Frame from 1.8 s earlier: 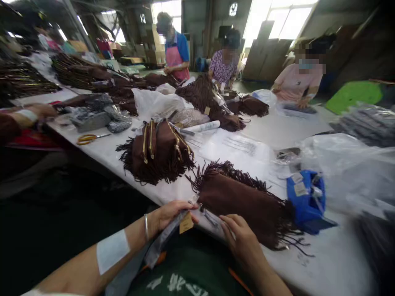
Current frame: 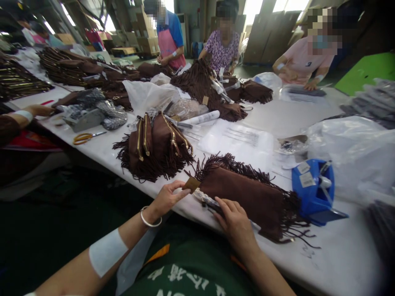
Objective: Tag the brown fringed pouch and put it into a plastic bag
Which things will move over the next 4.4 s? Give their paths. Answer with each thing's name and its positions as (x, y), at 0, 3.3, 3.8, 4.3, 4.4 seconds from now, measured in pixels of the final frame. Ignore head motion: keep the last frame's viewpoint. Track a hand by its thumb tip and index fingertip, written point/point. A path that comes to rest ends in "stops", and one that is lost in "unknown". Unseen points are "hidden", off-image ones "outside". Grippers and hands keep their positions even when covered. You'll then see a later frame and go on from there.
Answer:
brown fringed pouch: (247, 198) (247, 198) (247, 198) (247, 198) (239, 196)
plastic-wrapped strap: (225, 212) (213, 216) stops
brown paper hang tag: (192, 184) (229, 195) stops
right hand: (215, 213)/(214, 198) (320, 201)/(341, 199) unknown

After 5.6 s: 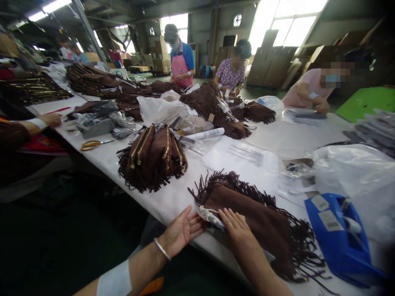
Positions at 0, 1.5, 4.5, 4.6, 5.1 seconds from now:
brown fringed pouch: (250, 222) (247, 220) (242, 223) (242, 225) (238, 213)
plastic-wrapped strap: (231, 233) (222, 244) (217, 228) stops
left hand: (193, 207)/(203, 211) (257, 259)/(285, 252) (211, 180)/(213, 188) (214, 178)/(216, 187) (238, 169)/(240, 182)
right hand: (235, 229)/(220, 211) outside/(316, 295) unknown

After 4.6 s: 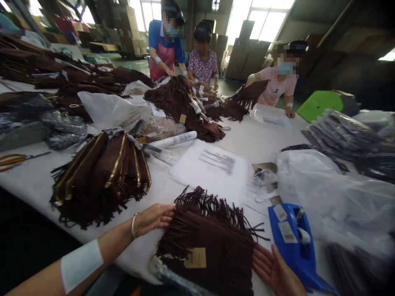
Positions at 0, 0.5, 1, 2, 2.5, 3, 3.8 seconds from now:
brown fringed pouch: (209, 248) (206, 217) (209, 229) (216, 243) stops
brown paper hang tag: (195, 258) (195, 258) (192, 266) hidden hidden hidden hidden
clear plastic bag: (211, 169) (211, 169) (211, 169) (211, 169) (213, 171) (210, 168) (227, 174)
left hand: (176, 205)/(180, 212) (205, 187)/(207, 203) (200, 287)/(216, 257) (204, 189)/(204, 178) (202, 190)/(205, 183) (203, 179)/(205, 181) (222, 189)/(222, 188)
right hand: (270, 245)/(255, 245) (234, 205)/(222, 212) (219, 282)/(216, 244) unknown

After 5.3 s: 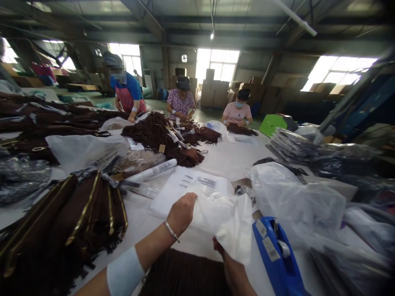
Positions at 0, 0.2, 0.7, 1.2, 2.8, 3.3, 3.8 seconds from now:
brown fringed pouch: (185, 275) (185, 275) (185, 275) (185, 275) outside outside outside
clear plastic bag: (221, 218) (222, 218) (213, 228) (215, 223) (195, 283) outside outside
left hand: (194, 201)/(196, 201) (195, 214)/(201, 215) (181, 218)/(189, 214) (173, 226)/(179, 222) outside outside outside
right hand: (216, 237)/(209, 242) (200, 248)/(194, 235) (231, 241)/(219, 229) (256, 253)/(259, 237) unknown

